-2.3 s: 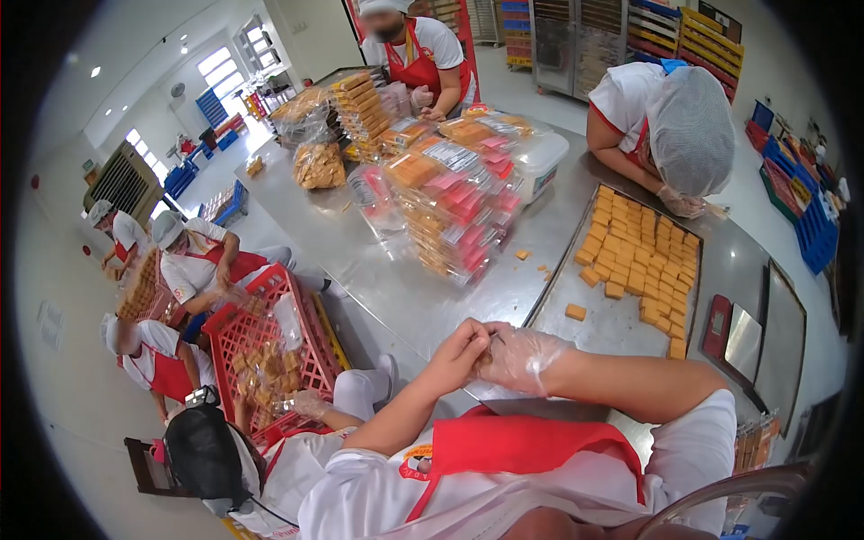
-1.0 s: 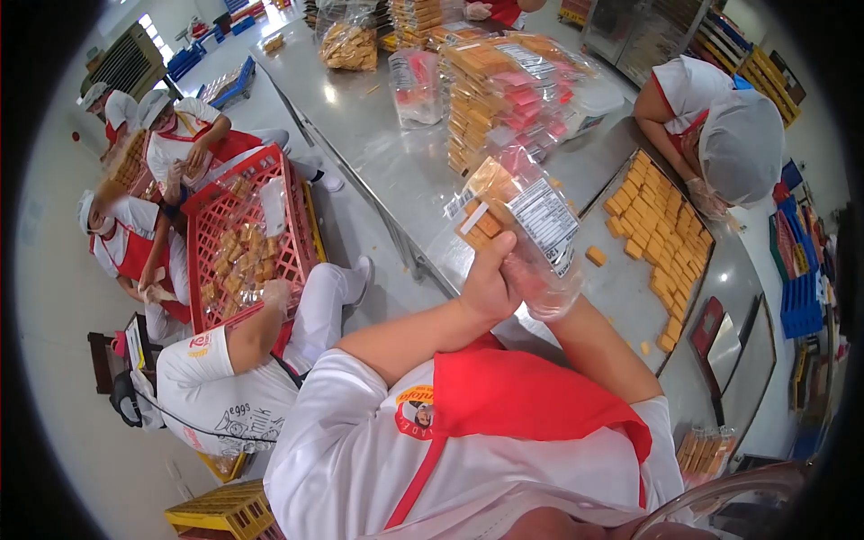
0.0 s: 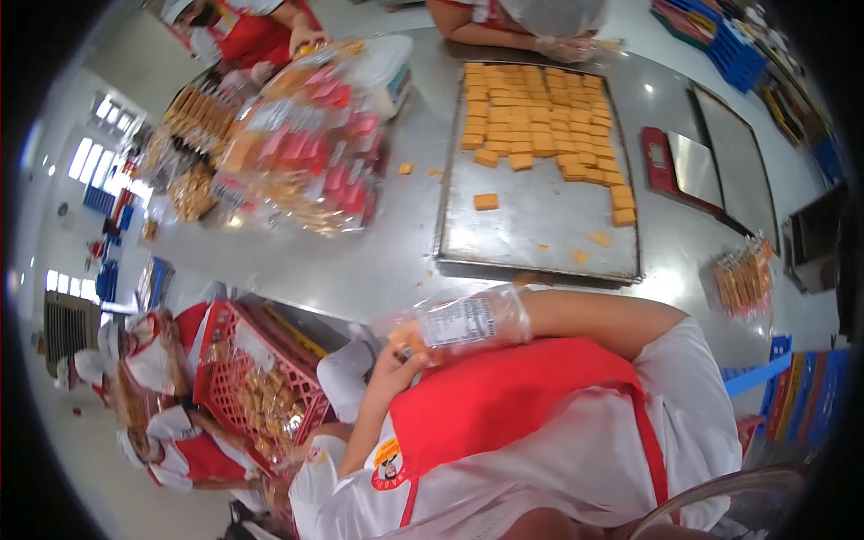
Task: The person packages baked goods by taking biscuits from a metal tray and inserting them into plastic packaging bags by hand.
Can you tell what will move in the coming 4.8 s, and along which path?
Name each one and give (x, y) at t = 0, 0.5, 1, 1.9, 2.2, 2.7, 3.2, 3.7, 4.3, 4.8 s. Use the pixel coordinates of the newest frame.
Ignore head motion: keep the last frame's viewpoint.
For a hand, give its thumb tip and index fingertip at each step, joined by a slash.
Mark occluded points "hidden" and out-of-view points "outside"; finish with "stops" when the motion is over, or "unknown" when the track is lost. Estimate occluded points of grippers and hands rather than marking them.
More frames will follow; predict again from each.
clear plastic biscuit bag with nutrition label: (452, 324) (462, 307) (433, 293) (350, 266) (337, 266) (333, 262) (316, 248) (309, 269) (324, 263) (326, 263)
small stack of golden biscuits: (521, 161) (521, 161) (521, 161) (469, 173) (470, 193) (466, 195) (467, 191) (469, 187) (467, 214) (510, 164)
left hand: (428, 356)/(426, 329) (429, 328)/(429, 304) (408, 311)/(399, 286) (335, 288)/(333, 269) (327, 289)/(327, 268) (326, 287)/(326, 267) (312, 295)/(318, 256) (303, 297)/(312, 274) (317, 289)/(326, 274) (320, 289)/(329, 272)
right hand: (457, 356)/(433, 340) (437, 333)/(433, 331) (409, 317)/(399, 301) (479, 176)/(476, 175) (505, 165)/(504, 156) (478, 197)/(479, 197) (403, 284)/(388, 278) (478, 199)/(482, 187) (481, 214)/(476, 208) (524, 165)/(522, 154)

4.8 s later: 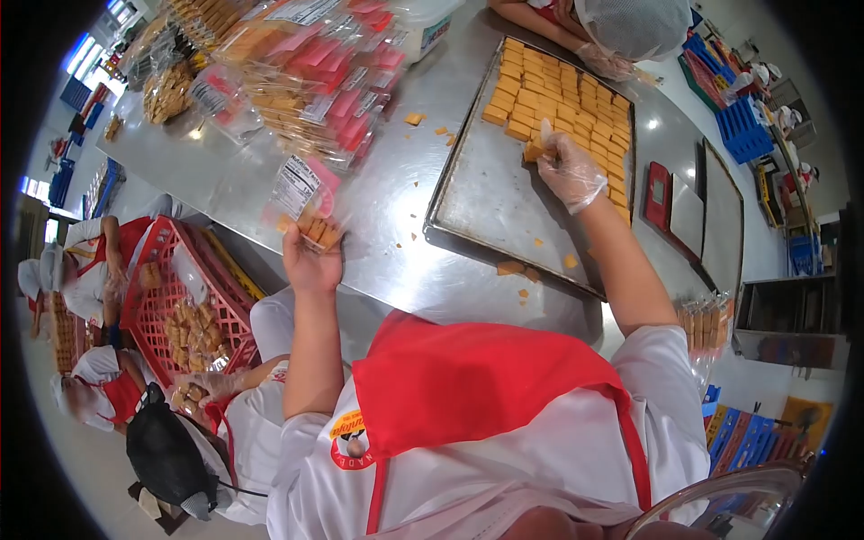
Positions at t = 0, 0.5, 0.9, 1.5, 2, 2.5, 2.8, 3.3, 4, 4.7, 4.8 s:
clear plastic biscuit bag with nutrition label: (304, 200) (305, 200) (311, 198) (389, 200) (423, 254) (450, 297) (464, 283) (450, 256) (460, 258) (396, 282) (396, 278)
small stack of golden biscuits: (533, 153) (544, 150) (532, 165) (476, 180) (468, 268) (455, 292) (463, 284) (448, 234) hidden hidden hidden
left hand: (290, 229)/(304, 211) (291, 229)/(302, 208) (292, 226)/(307, 207) (363, 226)/(353, 204) (386, 262)/(389, 234) (420, 304)/(419, 274) (438, 300)/(435, 263) (432, 270)/(425, 242) (426, 267)/(426, 226) (369, 290)/(344, 249) (371, 288)/(349, 257)
right hand: (546, 159)/(549, 148) (543, 155)/(554, 140) (533, 177)/(541, 158) (475, 208)/(488, 161) (474, 275)/(464, 237) (478, 285)/(446, 281) (468, 278)/(450, 268) (473, 246)/(449, 229) (456, 291)/(440, 241) (551, 139)/(552, 134) (549, 144)/(549, 137)

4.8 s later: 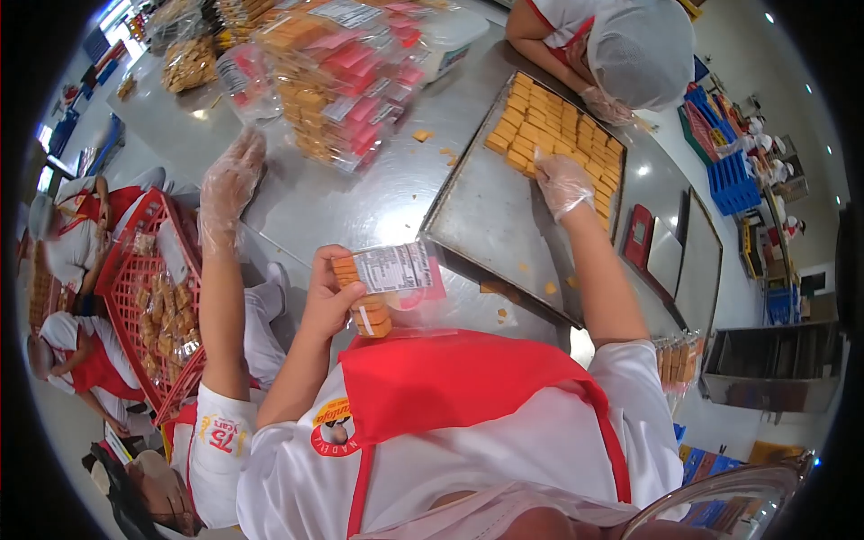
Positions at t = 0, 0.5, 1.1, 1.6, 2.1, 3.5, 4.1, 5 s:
clear plastic biscuit bag with nutrition label: (387, 279) (379, 264) (383, 257) (431, 286) (441, 284) (446, 276) (367, 245) (351, 255)
small stack of golden biscuits: (537, 170) (518, 194) (453, 266) (428, 281) (435, 268) (437, 259) hidden hidden
small stack of golden biscuits: hidden hidden hidden hidden hidden hidden (505, 225) (510, 198)
left hand: (363, 286)/(346, 253) (339, 262)/(337, 252) (344, 252)/(332, 235) (393, 299)/(379, 248) (407, 283)/(399, 248) (409, 273)/(407, 247) (334, 233)/(333, 216) (312, 251)/(313, 232)
right hand: (543, 176)/(544, 170) (528, 199)/(533, 196) (465, 265)/(457, 256) (444, 289)/(422, 273) (451, 271)/(417, 262) (451, 264)/(429, 256) (504, 240)/(510, 219) (508, 211)/(513, 191)

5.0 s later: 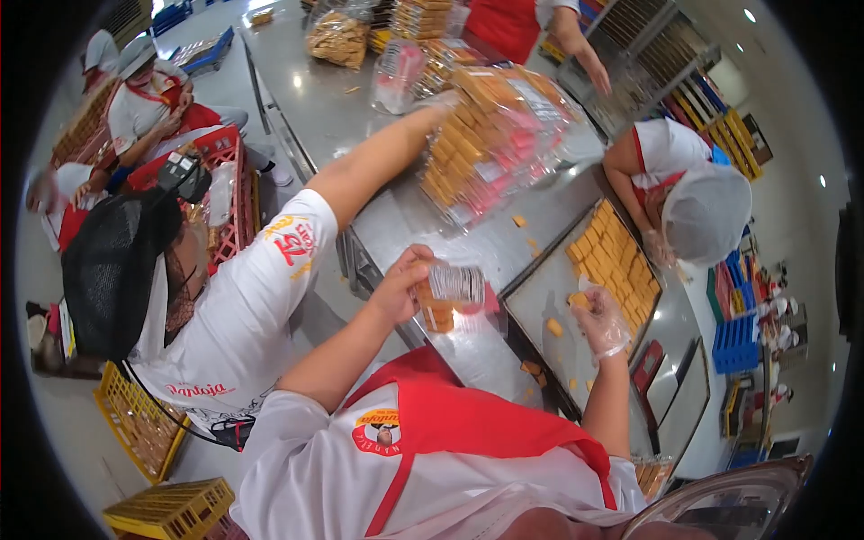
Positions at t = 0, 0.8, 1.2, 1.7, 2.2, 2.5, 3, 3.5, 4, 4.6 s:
clear plastic biscuit bag with nutrition label: (454, 292) (358, 333) (396, 349) (458, 346) (500, 346) (514, 333) (494, 328) (505, 322) (501, 317) (440, 247)
small stack of golden biscuits: (579, 300) (409, 318) hidden hidden hidden hidden hidden hidden hidden hidden
left hand: (424, 271)/(428, 256) (334, 337)/(324, 330) (359, 336)/(355, 307) (430, 355)/(436, 317) (478, 350)/(498, 325) (485, 320)/(493, 311) (473, 321)/(469, 255) (479, 328)/(465, 261) (483, 341)/(462, 262) (437, 236)/(458, 227)
right hand: (575, 309)/(582, 295) (416, 321)/(411, 311) (460, 362)/(440, 348) (461, 341)/(444, 337) (480, 354)/(470, 341) (520, 335)/(501, 320) (511, 354)/(491, 315) (541, 335)/(511, 305) (516, 343)/(494, 306) (604, 346)/(604, 332)

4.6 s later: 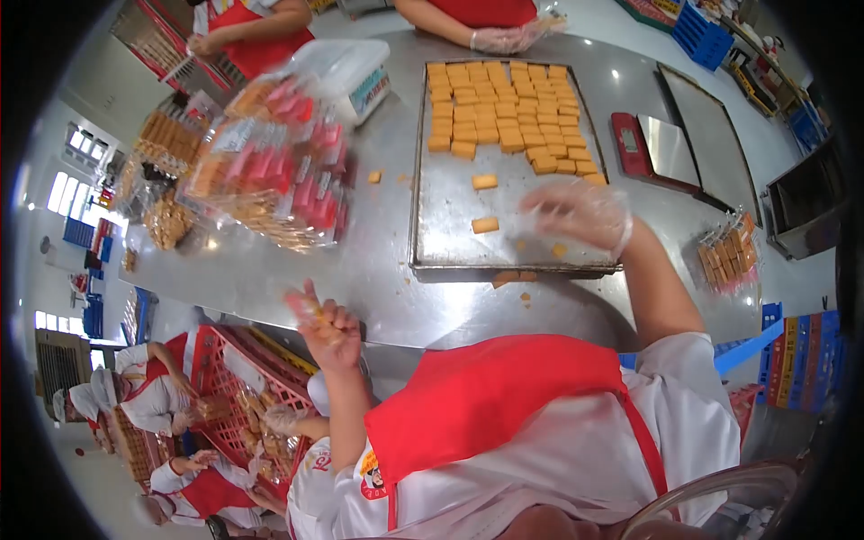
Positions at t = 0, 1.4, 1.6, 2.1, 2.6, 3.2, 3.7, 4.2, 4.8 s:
clear plastic biscuit bag with nutrition label: (317, 319) (303, 299) (301, 297) (304, 300) (305, 299) (309, 300) (310, 300) (311, 297) (316, 274)
small stack of golden biscuits: hidden hidden (524, 169) (491, 165) (481, 215) (510, 188) (510, 192) (510, 188) (514, 185)
left hand: (302, 320)/(314, 283) (304, 292)/(312, 268) (303, 293)/(311, 270) (294, 300)/(310, 274) (287, 307)/(306, 276) (291, 308)/(307, 275) (294, 307)/(309, 274) (298, 304)/(311, 273) (316, 296)/(311, 275)
right hand: (541, 227)/(529, 208) (536, 165)/(535, 164) (534, 176)/(533, 173) (500, 176)/(495, 159) (483, 221)/(481, 215) (508, 195)/(509, 174) (513, 201)/(509, 178) (511, 205)/(510, 180) (518, 204)/(511, 174)

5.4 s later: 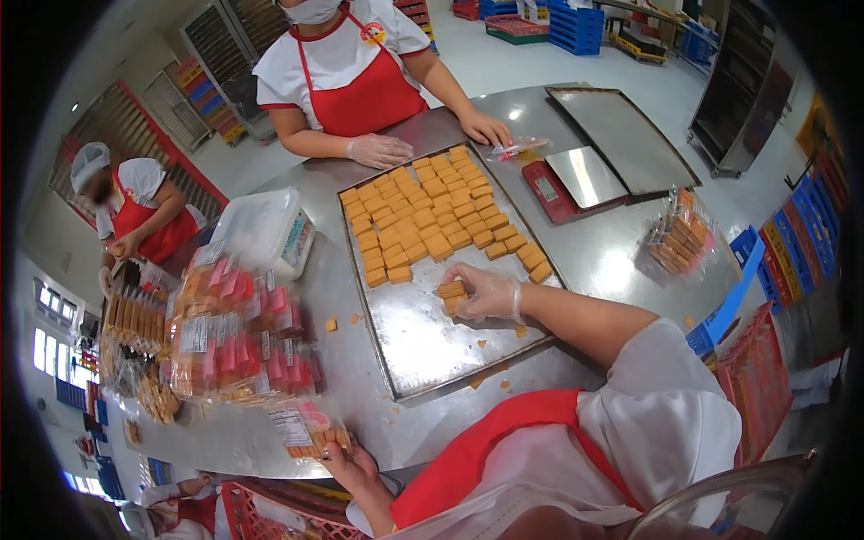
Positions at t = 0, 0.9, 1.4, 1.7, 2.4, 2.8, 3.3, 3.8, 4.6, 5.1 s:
clear plastic biscuit bag with nutrition label: (308, 429) (309, 426) (311, 428) (314, 425) (307, 423) (327, 426) (350, 415) (343, 463) (341, 434) (339, 418)
small stack of golden biscuits: (454, 296) (452, 296) (453, 297) (451, 297) (447, 289) (429, 338) (389, 399) (371, 433) (355, 455) hidden
left hand: (331, 444)/(311, 431) (332, 446)/(316, 428) (332, 443)/(317, 428) (334, 437)/(312, 422) (331, 439)/(308, 429) (345, 449)/(315, 428) (361, 442)/(319, 416) (356, 486)/(304, 459) (314, 448)/(318, 418) (333, 437)/(331, 418)
right hand: (460, 312)/(448, 288) (461, 312)/(446, 287) (461, 312)/(449, 287) (458, 311)/(445, 288) (456, 308)/(442, 275) (434, 354)/(421, 325) (403, 413)/(378, 386) (384, 446)/(355, 421) (372, 472)/(356, 452) (369, 447)/(346, 420)

